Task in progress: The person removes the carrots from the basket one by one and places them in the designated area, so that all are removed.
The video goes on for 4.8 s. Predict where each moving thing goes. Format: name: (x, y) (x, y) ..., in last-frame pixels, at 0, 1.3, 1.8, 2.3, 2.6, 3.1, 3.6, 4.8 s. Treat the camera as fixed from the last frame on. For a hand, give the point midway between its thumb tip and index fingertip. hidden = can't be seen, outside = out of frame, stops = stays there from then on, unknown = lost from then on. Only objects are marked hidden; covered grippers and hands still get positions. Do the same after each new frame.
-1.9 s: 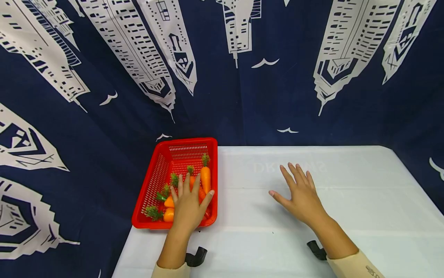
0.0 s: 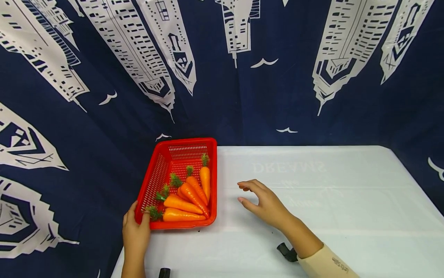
red plastic basket: (179, 182) (184, 182) (195, 182) (204, 181) stops
dark orange carrot with frilly top: (194, 197) (194, 197) (194, 197) (194, 197) (194, 197) (194, 197) (221, 188) (220, 188)
left hand: (144, 206) (150, 207) (161, 204) (169, 201) (170, 200) (171, 201) stops
right hand: (243, 193) (227, 200) (223, 199) (223, 193) (220, 190) (217, 187) stops

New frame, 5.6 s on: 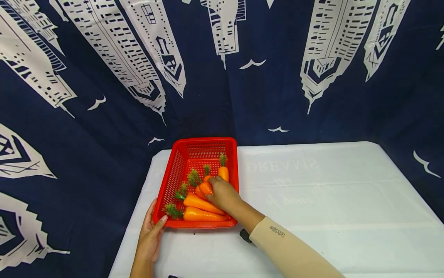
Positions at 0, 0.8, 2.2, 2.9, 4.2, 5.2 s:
dark orange carrot with frilly top: (207, 189) (206, 187) (213, 185) (217, 183) (235, 179) (250, 183)
right hand: (212, 188) (211, 184) (215, 176) (221, 171) (245, 166) (259, 172)

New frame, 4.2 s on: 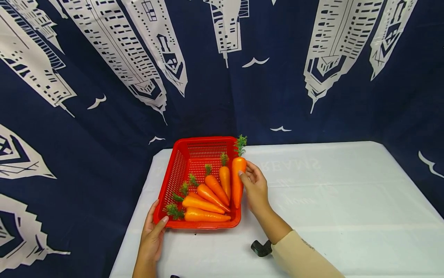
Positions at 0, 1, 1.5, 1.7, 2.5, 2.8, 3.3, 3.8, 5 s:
dark orange carrot with frilly top: (237, 180) (253, 185) (256, 188) (257, 188) (258, 193) (257, 192) (257, 192) (258, 193) (262, 194)
right hand: (247, 166) (261, 173) (263, 175) (265, 176) (263, 181) (263, 181) (264, 182) (265, 183) (272, 180)

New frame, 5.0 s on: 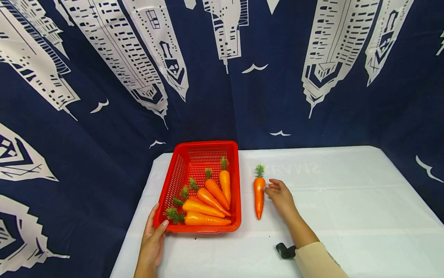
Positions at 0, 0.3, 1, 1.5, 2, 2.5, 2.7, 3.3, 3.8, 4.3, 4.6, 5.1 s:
right hand: (272, 183) (271, 183) (260, 183) (251, 187) (244, 190) (230, 198) (224, 201) (215, 203) (210, 204) (207, 204) (205, 205) (201, 204)

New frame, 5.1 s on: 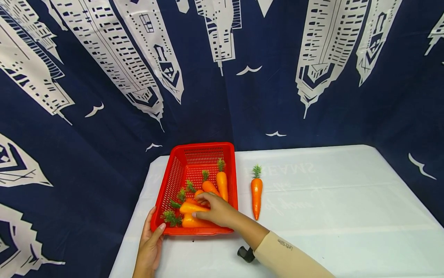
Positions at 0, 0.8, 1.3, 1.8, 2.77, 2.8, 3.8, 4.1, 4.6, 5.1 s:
light orange carrot with broad leaves: (196, 209) (196, 210) (197, 210) (197, 211) (198, 211) (198, 211) (197, 207) (196, 205) (196, 203) (197, 199)
right hand: (198, 206) (197, 208) (199, 209) (202, 207) (206, 211) (206, 211) (203, 205) (203, 204) (202, 202) (203, 198)

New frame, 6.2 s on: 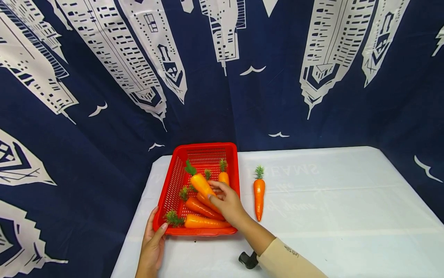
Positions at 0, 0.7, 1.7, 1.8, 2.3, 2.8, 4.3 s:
light orange carrot with broad leaves: (206, 191) (216, 182) (236, 179) (239, 179) (250, 182) (257, 183) (271, 191)
right hand: (212, 188) (222, 181) (244, 178) (246, 178) (257, 180) (264, 181) (279, 189)

